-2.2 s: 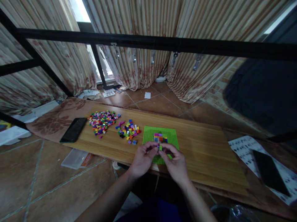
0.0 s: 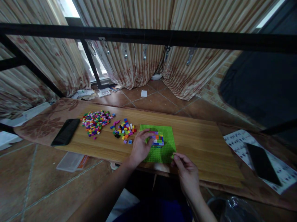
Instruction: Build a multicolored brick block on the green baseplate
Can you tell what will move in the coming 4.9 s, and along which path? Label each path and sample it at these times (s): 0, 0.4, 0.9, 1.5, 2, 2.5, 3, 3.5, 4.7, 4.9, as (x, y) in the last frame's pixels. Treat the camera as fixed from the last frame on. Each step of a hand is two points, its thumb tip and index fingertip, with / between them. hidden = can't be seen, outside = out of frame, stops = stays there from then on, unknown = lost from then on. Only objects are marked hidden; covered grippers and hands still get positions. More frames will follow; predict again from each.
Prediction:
lime green brick: (173, 156) (172, 155) (173, 156) (172, 156) (169, 143) (165, 138) (161, 136) (160, 136) hidden hidden
left hand: (153, 138)/(155, 135) (152, 139)/(155, 135) (153, 134)/(155, 133) (154, 134)/(156, 136) (155, 135)/(157, 136) (145, 135)/(148, 134) (143, 137)/(145, 137) (142, 137)/(145, 137) (152, 149)/(150, 138) (156, 149)/(155, 137)
right hand: (175, 156)/(173, 155) (174, 156)/(172, 155) (175, 156)/(173, 155) (174, 156)/(172, 155) (171, 142)/(170, 140) (165, 138)/(165, 136) (162, 135)/(158, 136) (161, 137)/(159, 136) (174, 144)/(172, 143) (171, 157)/(170, 150)

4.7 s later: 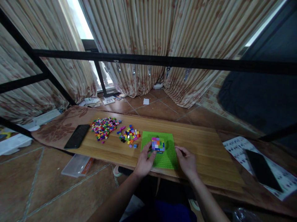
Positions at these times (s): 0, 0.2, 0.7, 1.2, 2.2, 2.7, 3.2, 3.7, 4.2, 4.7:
light purple brick: (131, 146) (131, 146) (131, 146) (131, 146) (135, 150) (151, 165) (155, 165) (156, 163) (148, 160) (153, 166)
left hand: (155, 153)/(153, 143) (159, 153)/(158, 141) (142, 155)/(144, 146) (127, 151)/(129, 145) (124, 146)/(126, 140) (135, 140)/(135, 137) (135, 139)/(135, 138) (134, 139)/(134, 138) (146, 160)/(148, 156) (152, 171)/(153, 169)
right hand: (176, 149)/(174, 148) (173, 160)/(172, 155) (167, 165)/(168, 158) (161, 167)/(160, 161) (136, 151)/(134, 151) (150, 167)/(149, 162) (154, 167)/(154, 163) (156, 160)/(153, 159) (147, 161)/(147, 162) (154, 166)/(153, 166)

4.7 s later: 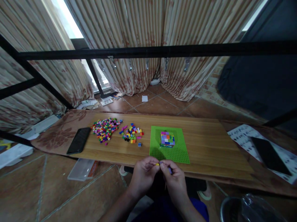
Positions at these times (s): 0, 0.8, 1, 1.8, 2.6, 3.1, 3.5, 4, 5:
light purple brick: (161, 163) (163, 164) (163, 161) (175, 165) (173, 163) (178, 160) (181, 140) (176, 138) (175, 139)
light purple brick: hidden hidden (162, 160) (160, 158) (160, 161) (157, 160) (160, 148) (163, 135) (163, 136)
yellow brick: (157, 165) (140, 146) (137, 142) stops
left hand: (161, 168)/(161, 167) (143, 148)/(146, 143) (164, 166)/(167, 159) (163, 162)/(161, 158) (162, 159)/(159, 156) (160, 157)/(156, 155) (159, 141)/(157, 140) (165, 135)/(163, 134) (164, 135)/(165, 136)
right hand: (162, 163)/(160, 163) (164, 161)/(163, 161) (164, 160)/(162, 160) (174, 168)/(170, 157) (175, 163)/(174, 161) (181, 161)/(179, 157) (182, 141)/(181, 139) (178, 138)/(177, 136) (178, 137)/(178, 136)

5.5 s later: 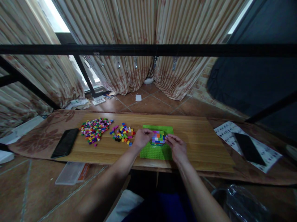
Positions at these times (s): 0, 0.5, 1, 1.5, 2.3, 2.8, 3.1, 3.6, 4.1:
left hand: (153, 134)/(154, 134) (146, 136)/(146, 137) (144, 142)/(145, 141) (144, 142)/(146, 141) (144, 142)/(146, 142) (131, 149)/(133, 147) (118, 150)/(121, 147) stops
right hand: (168, 136)/(169, 135) (166, 137)/(166, 135) (167, 137)/(162, 129) (165, 136)/(163, 131) (162, 137)/(163, 132) (168, 141)/(169, 141) (142, 159)/(140, 158) (134, 140)/(130, 138) (135, 142)/(133, 142)

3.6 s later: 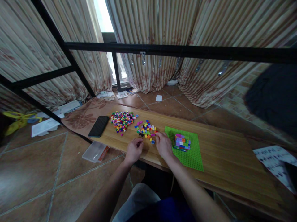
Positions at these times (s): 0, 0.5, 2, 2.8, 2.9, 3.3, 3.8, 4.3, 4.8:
light purple brick: hidden hidden hidden (150, 131) (151, 132) (149, 134) (146, 136) (144, 138) (148, 143)
left hand: (142, 143)/(144, 142) (142, 142)/(144, 142) (142, 138)/(144, 135) (143, 137)/(144, 134) (145, 137)/(145, 133) (150, 139)/(150, 137) (146, 138)/(145, 136) (146, 139)/(145, 136) (148, 138)/(147, 139)
right hand: (157, 138)/(153, 135) (158, 140)/(156, 140) (151, 138)/(149, 136) (150, 132)/(150, 126) (152, 134)/(151, 128) (149, 141)/(148, 133) (151, 139)/(150, 136) (150, 138)/(146, 134) (150, 139)/(145, 139)

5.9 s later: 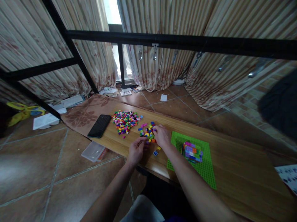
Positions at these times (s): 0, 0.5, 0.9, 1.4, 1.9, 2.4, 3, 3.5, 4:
light purple brick: (146, 142) (155, 154) (165, 162) (167, 168) (172, 175) (173, 168) (169, 172) (167, 174) (176, 173)
dark blue brick: hidden (153, 124) (153, 124) (153, 127) (153, 130) (154, 133) (148, 155) hidden hidden
left hand: (147, 141)/(148, 140) (157, 151)/(156, 151) (156, 153)/(157, 151) (153, 121)/(150, 124) (156, 122)/(156, 122) (152, 136)/(155, 130) (150, 155)/(152, 156) (150, 146)/(153, 144) (153, 141)/(154, 141)
right hand: (154, 131)/(151, 131) (155, 156)/(154, 154) (164, 164)/(162, 160) (166, 169)/(162, 164) (171, 175)/(167, 170) (174, 169)/(171, 165) (170, 171)/(166, 168) (167, 173)/(163, 171) (179, 175)/(175, 170)

